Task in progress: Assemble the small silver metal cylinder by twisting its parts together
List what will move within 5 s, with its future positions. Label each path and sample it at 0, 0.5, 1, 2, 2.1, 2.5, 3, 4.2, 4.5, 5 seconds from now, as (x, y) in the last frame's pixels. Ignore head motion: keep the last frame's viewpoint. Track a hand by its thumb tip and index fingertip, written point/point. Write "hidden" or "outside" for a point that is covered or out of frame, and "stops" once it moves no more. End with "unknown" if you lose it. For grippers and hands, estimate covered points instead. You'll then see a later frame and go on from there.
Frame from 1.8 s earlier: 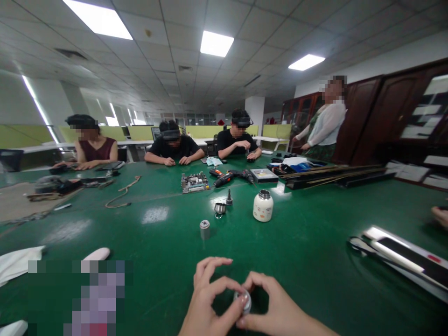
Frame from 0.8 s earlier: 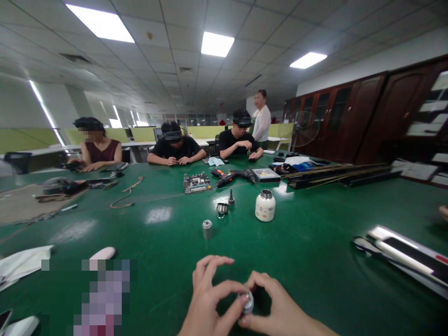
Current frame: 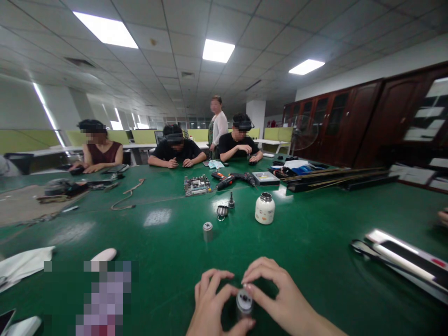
small silver metal cylinder: (244, 304) (244, 304) (243, 306) (224, 308) (224, 306) (223, 305) (224, 309) outside stops
left hand: (249, 325)/(243, 298) (249, 323)/(243, 298) (247, 320)/(242, 299) (220, 305)/(223, 292) (220, 303)/(225, 294) (212, 283)/(214, 277) (195, 307)/(196, 298) (214, 328)/(219, 323) (213, 331)/(219, 327) outside/(217, 312)
right hand: (245, 282)/(242, 285) (253, 267)/(250, 265) (242, 294)/(238, 298) (225, 322)/(217, 300) (225, 323)/(217, 304) (221, 324)/(216, 305) (220, 324)/(215, 296) outside/(209, 317) outside/(209, 317) outside/(208, 312)

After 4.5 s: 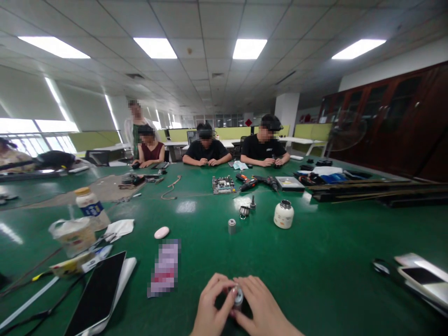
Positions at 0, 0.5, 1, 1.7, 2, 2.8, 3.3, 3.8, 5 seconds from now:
left hand: (236, 290)/(240, 290) (240, 304)/(239, 281) (239, 304)/(240, 296) (243, 309)/(241, 294) (249, 314)/(242, 295) (250, 316)/(245, 293) (250, 315)/(244, 296) (250, 316)/(245, 291) (252, 315)/(246, 295)
right hand: (235, 313)/(232, 285) (246, 312)/(233, 279) (241, 303)/(233, 294) (252, 273)/(252, 271) (242, 287)/(243, 285) (244, 287)/(241, 281) (243, 297)/(237, 285) (253, 269)/(252, 265) (242, 291)/(239, 285)

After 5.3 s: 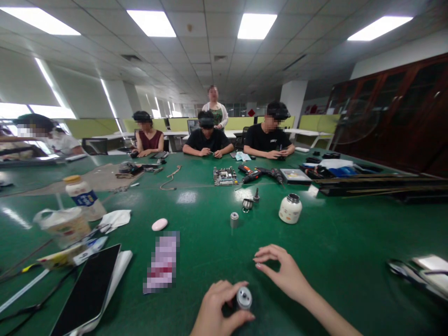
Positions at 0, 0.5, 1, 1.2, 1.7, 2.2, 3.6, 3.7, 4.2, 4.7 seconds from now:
left hand: (255, 319)/(250, 286) (256, 319)/(251, 294) (253, 316)/(250, 295) (254, 318)/(251, 291) (255, 320)/(250, 288) (255, 318)/(251, 292) (255, 319)/(251, 295) (255, 319)/(251, 296) (254, 317)/(251, 296) (256, 320)/(251, 288)
right hand: (256, 265)/(256, 261) (246, 295)/(246, 292) (243, 300)/(241, 290) (247, 290)/(245, 285) (256, 268)/(256, 265) (244, 296)/(243, 292) (247, 293)/(246, 290) (246, 297)/(244, 295) (248, 297)/(242, 294) (257, 267)/(255, 265)

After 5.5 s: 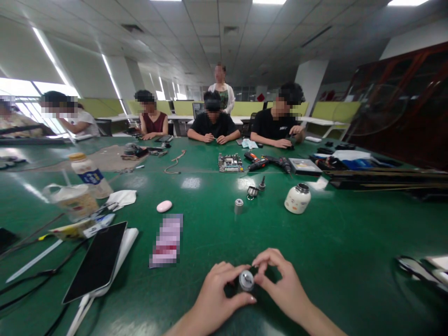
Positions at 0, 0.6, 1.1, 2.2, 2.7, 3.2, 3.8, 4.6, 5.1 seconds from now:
left hand: (259, 305)/(253, 273) (246, 286)/(254, 278) (226, 264)/(230, 259) (251, 303)/(245, 276) (254, 304)/(247, 281) (259, 319)/(246, 281) (259, 319)/(248, 282) (258, 314)/(248, 281) (255, 303)/(246, 285)
right hand: (253, 269)/(252, 268) (251, 299)/(239, 282) (242, 303)/(236, 283) (260, 295)/(253, 283) (249, 285)/(246, 283) (261, 251)/(260, 248) (260, 258)/(254, 253) (252, 275)/(247, 272) (249, 288)/(239, 283)

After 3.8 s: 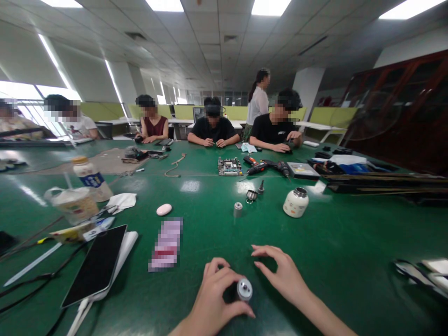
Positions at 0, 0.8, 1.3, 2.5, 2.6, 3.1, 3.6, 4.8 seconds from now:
left hand: (257, 322)/(246, 285) (257, 318)/(247, 284) (253, 307)/(245, 289) (258, 320)/(249, 284) (258, 321)/(249, 285) (255, 309)/(246, 288) (257, 314)/(248, 286) (254, 309)/(247, 290)
right hand: (259, 262)/(253, 256) (251, 278)/(246, 275) (248, 291)/(238, 285) (260, 256)/(256, 246) (259, 256)/(256, 248) (248, 288)/(241, 288) (249, 285)/(244, 285) (246, 288)/(244, 292)

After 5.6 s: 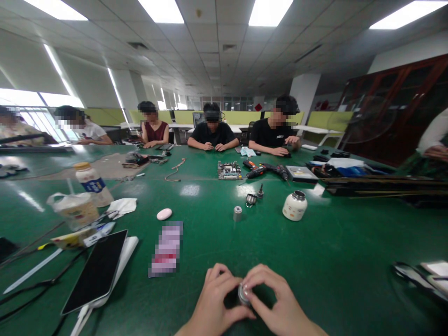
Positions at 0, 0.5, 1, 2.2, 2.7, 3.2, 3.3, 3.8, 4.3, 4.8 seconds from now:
left hand: (253, 311)/(248, 293) (256, 316)/(246, 288) (246, 295)/(251, 289) (245, 294)/(249, 283) (250, 308)/(242, 292) (252, 311)/(241, 293) (252, 312)/(241, 292) (250, 308)/(243, 292) (247, 298)/(245, 286) (224, 270)/(228, 266)
right hand: (249, 290)/(246, 295) (258, 306)/(244, 285) (247, 307)/(242, 290) (248, 306)/(243, 286) (249, 289)/(248, 285) (255, 269)/(255, 268) (256, 268)/(256, 269) (245, 293)/(247, 295) (247, 310)/(241, 277) (246, 311)/(239, 287)

